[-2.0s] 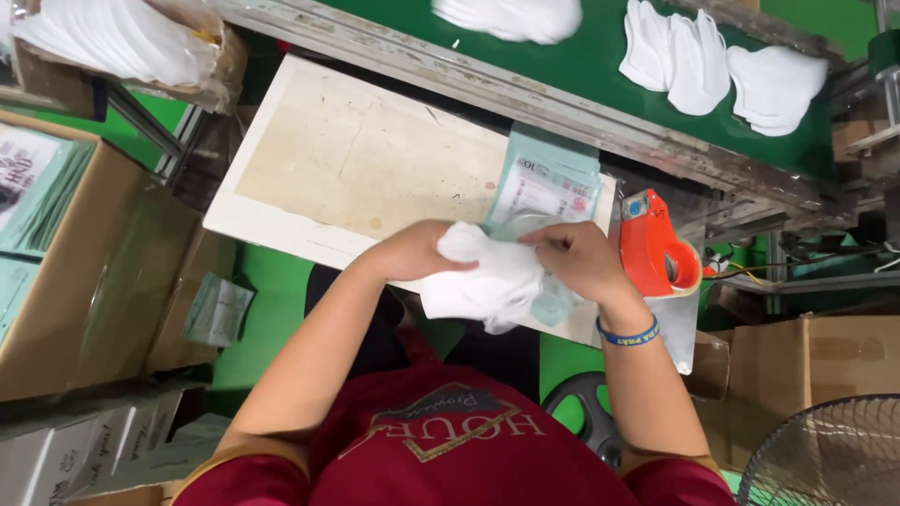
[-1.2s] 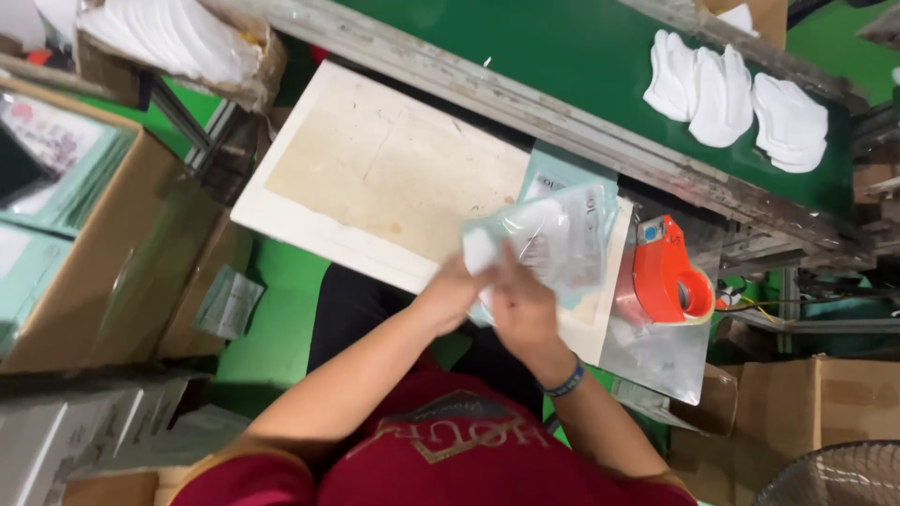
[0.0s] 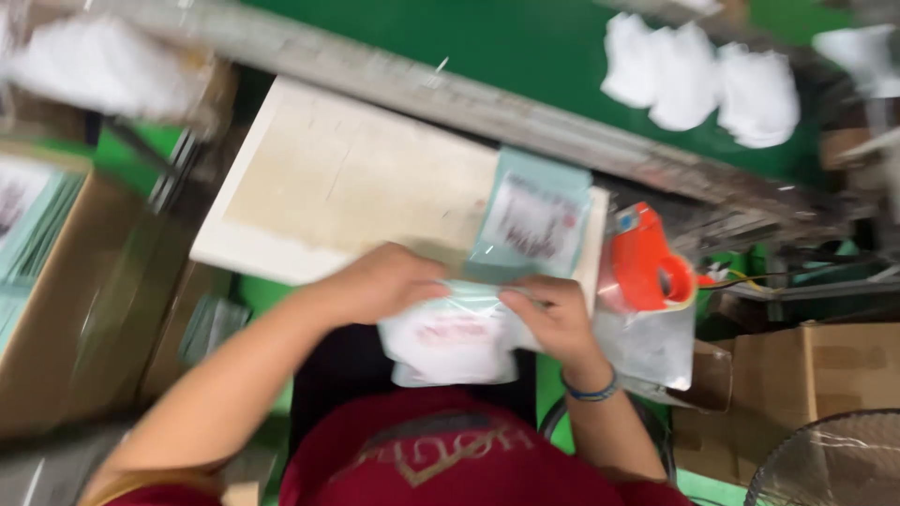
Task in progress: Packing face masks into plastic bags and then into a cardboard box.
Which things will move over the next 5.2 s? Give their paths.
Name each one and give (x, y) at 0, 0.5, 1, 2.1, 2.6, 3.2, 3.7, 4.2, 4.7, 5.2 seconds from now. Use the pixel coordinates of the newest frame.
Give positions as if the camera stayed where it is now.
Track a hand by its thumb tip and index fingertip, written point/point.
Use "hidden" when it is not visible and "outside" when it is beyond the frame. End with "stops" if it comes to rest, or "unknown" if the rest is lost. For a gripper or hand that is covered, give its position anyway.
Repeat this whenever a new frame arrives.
stack of white face masks: (450, 342) (348, 199) stops
teal and clear zip bag: (450, 333) (347, 185) stops
stack of white face masks: (661, 70) (575, 43) (605, 50) (445, 302) (490, 286) (494, 353) (513, 357) (490, 258) (491, 300) (489, 376)
teal and clear zip bag: (532, 221) (532, 221) (532, 221) (532, 221) (532, 221) (529, 233) (526, 253) (544, 260) (480, 308) (489, 372)
left hand: (435, 290)/(426, 285) (471, 107)/(464, 62) (585, 81)/(551, 45) (439, 320)/(439, 262) (453, 335)/(450, 254) (486, 353)/(498, 306) (493, 358)/(504, 333) (475, 270)/(475, 255) (479, 320)/(499, 318) (475, 375)/(478, 367)
right hand: (511, 296)/(511, 293) (603, 91)/(618, 79) (589, 93)/(595, 95) (449, 318)/(466, 262) (471, 304)/(465, 275) (522, 294)/(525, 282) (543, 263)/(530, 253) (473, 298)/(480, 256) (480, 359)/(469, 317) (496, 370)/(487, 345)

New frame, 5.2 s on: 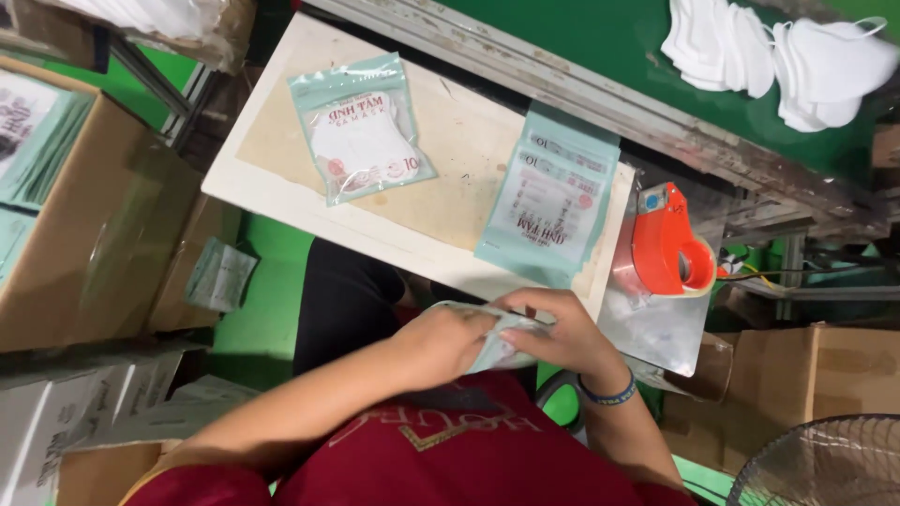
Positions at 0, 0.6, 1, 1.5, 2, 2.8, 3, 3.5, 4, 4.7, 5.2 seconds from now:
stack of white face masks: (495, 342) (485, 348) (490, 331) (431, 181) (436, 139) stops
teal and clear zip bag: (495, 337) (486, 338) (492, 323) (431, 162) (433, 130) stops
stack of white face masks: (717, 45) (717, 45) (717, 45) (717, 45) (634, 6) (511, 204) (472, 241) (462, 263) (495, 262) (480, 330) (500, 336)
teal and clear zip bag: (544, 208) (544, 208) (544, 208) (544, 208) (544, 208) (544, 208) (544, 208) (544, 208) (544, 208) (556, 217) (562, 220)
left hand: (480, 339)/(483, 332) (478, 320)/(468, 309) (470, 309)/(463, 302) (415, 115)/(413, 93) (608, 12)/(556, 14) (486, 230)/(496, 148) (452, 278)/(458, 185) (455, 275)/(456, 230) (469, 288)/(474, 229) (469, 326)/(492, 281) (490, 336)/(497, 310)
right hand: (503, 336)/(496, 310) (498, 309)/(496, 305) (520, 304)/(516, 299) (555, 147)/(559, 125) (618, 58)/(648, 62) (554, 258)/(544, 206) (487, 291)/(480, 243) (464, 283)/(471, 253) (468, 288)/(471, 260) (539, 287)/(540, 271) (544, 255)/(534, 241)

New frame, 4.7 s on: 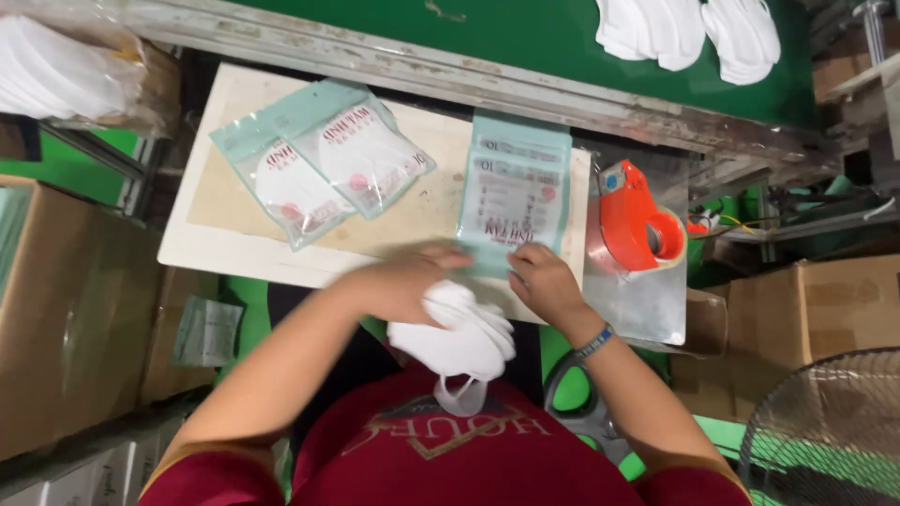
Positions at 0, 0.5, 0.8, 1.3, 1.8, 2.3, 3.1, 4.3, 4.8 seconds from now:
stack of white face masks: (454, 335) (479, 337) (442, 280) (437, 230) (456, 340) (454, 337) (275, 127) stops
teal and clear zip bag: (513, 204) (516, 209) (511, 251) (475, 224) (454, 332) (454, 325) (280, 121) stops
stack of white face masks: (650, 28) (650, 28) (650, 28) (650, 28) (650, 28) (650, 28) outside (420, 259) (429, 257)
left hand: (443, 333)/(460, 282) (470, 336)/(474, 308) (439, 278)/(447, 249) (443, 255)/(452, 232) (452, 345)/(448, 332) (454, 306)/(446, 294) (479, 6)/(433, 5) (421, 286)/(409, 225) (425, 284)/(422, 239)
right hand: (512, 277)/(509, 261) (507, 245)/(494, 233) (509, 250)/(492, 239) (443, 269)/(448, 223) (477, 329)/(469, 317) (481, 296)/(477, 289) (506, 43)/(553, 21) (417, 285)/(432, 213) (426, 281)/(423, 248)

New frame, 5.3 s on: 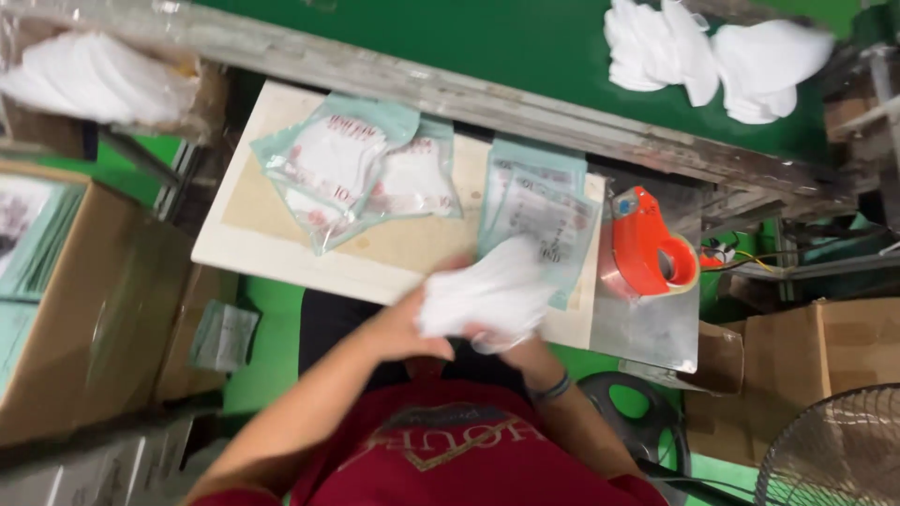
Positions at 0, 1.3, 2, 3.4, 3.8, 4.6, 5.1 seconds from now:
stack of white face masks: (487, 297) (496, 330) (484, 282) (449, 219) (397, 196) (389, 204) (389, 204)
teal and clear zip bag: (541, 229) (547, 306) (512, 270) (448, 209) (389, 187) (384, 193) (384, 193)
stack of white face masks: hidden hidden hidden (696, 8) (625, 68) (567, 98) (454, 276)
left hand: (456, 358)/(466, 282) (478, 331)/(483, 307) (477, 305)/(487, 287) (425, 176)/(425, 173) (422, 204)/(428, 170) (542, 128)/(530, 85) (447, 310)/(442, 241)
right hand: (483, 307)/(479, 275) (545, 285)/(529, 276) (488, 312)/(484, 271) (503, 184)/(508, 163) (623, 82)/(667, 78) (592, 111)/(587, 98) (472, 325)/(467, 278)

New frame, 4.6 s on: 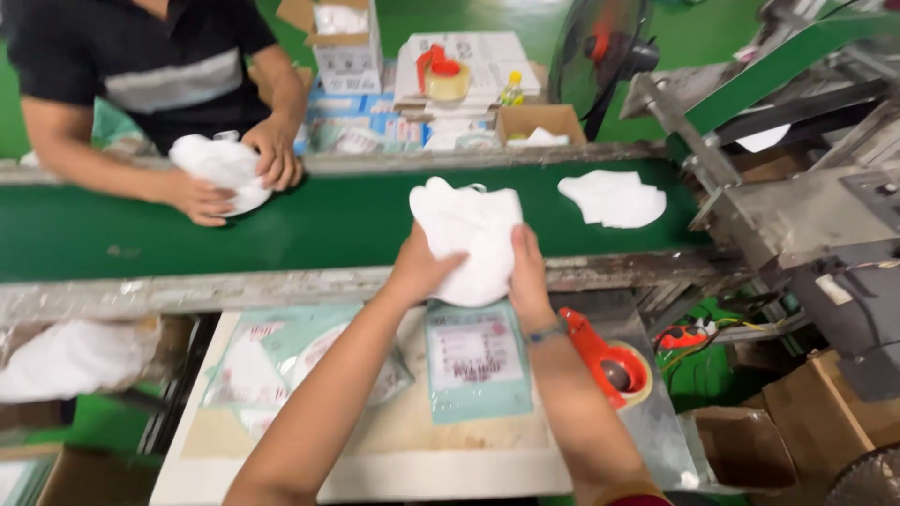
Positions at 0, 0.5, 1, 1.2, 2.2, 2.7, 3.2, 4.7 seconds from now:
stack of white face masks: (467, 242) (396, 430) (385, 462) (387, 470) (417, 483) (421, 467) (454, 470) (430, 479)
teal and clear zip bag: (477, 358) (477, 358) (477, 358) (477, 358) (477, 358) (477, 358) (477, 358) (449, 402)
left hand: (464, 261)/(447, 227) (405, 461)/(390, 388) (397, 471)/(384, 427) (408, 491)/(393, 431) (429, 484)/(424, 431) (420, 450)/(423, 417) outside/(449, 434) (431, 473)/(440, 424)
right hand: (504, 238)/(501, 224) (446, 464)/(435, 411) (420, 489)/(426, 409) (431, 486)/(432, 412) (432, 488)/(435, 434) (452, 459)/(446, 419) (453, 450)/(446, 418) (482, 407)/(473, 389)

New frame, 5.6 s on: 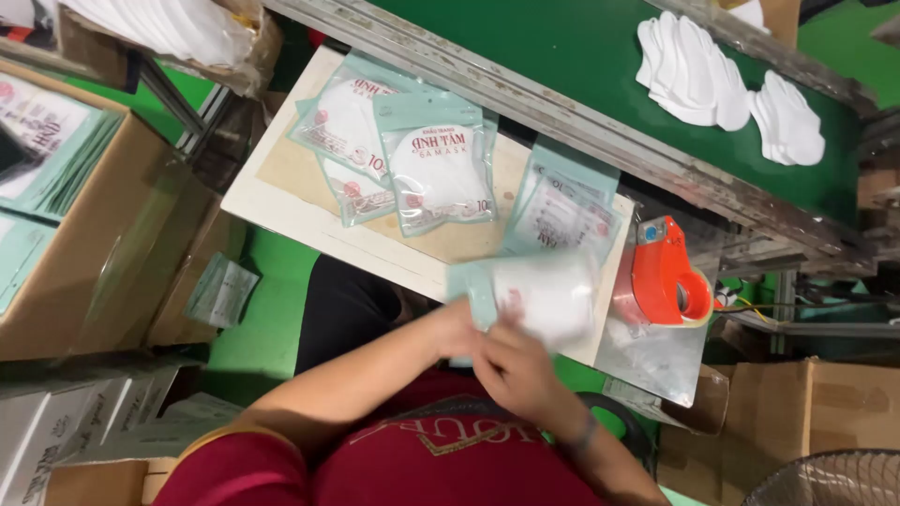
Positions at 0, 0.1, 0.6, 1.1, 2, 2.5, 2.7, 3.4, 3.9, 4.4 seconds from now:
stack of white face masks: hidden hidden hidden hidden hidden (427, 118) (427, 118) (427, 118) (453, 134) (503, 180)
teal and clear zip bag: hidden hidden hidden hidden hidden (437, 121) (437, 121) (437, 121) (456, 126) (506, 169)
stack of white face masks: (349, 119) (349, 119) (349, 119) (349, 119) (349, 119) (349, 119) (349, 119) (349, 119) (342, 96) (298, 152)
teal and clear zip bag: (350, 112) (350, 112) (350, 112) (350, 112) (350, 112) (350, 112) (350, 112) (350, 112) (344, 87) (296, 143)
teal and clear zip bag: (437, 162) (437, 162) (437, 162) (437, 162) (454, 178) (369, 276) outside hidden hidden hidden
stack of white face masks: (541, 298) (515, 356) (510, 370) (503, 367) (452, 164) (385, 267) (136, 500) (125, 490) (117, 483) (117, 483)
teal and clear zip bag: (523, 299) (509, 349) (517, 361) (506, 361) (449, 142) (334, 277) outside (187, 473) (117, 483) (117, 483)
left hand: (516, 308)/(533, 301) (524, 362)/(540, 357) (509, 341)/(506, 308) (491, 329)/(471, 319) (440, 181)/(383, 130) (328, 321)/(311, 272) outside/(79, 505) (178, 459)/(171, 480) (308, 142)/(273, 123) (274, 154)/(273, 151)
right hand: (483, 353)/(473, 327) (498, 361)/(515, 302) (523, 338)/(537, 344) (547, 320)/(541, 312) (475, 162)/(484, 152) (413, 304)/(376, 232) (358, 315)/(310, 280) (421, 254)/(412, 231) (470, 132)/(508, 121) (527, 179)/(538, 143)

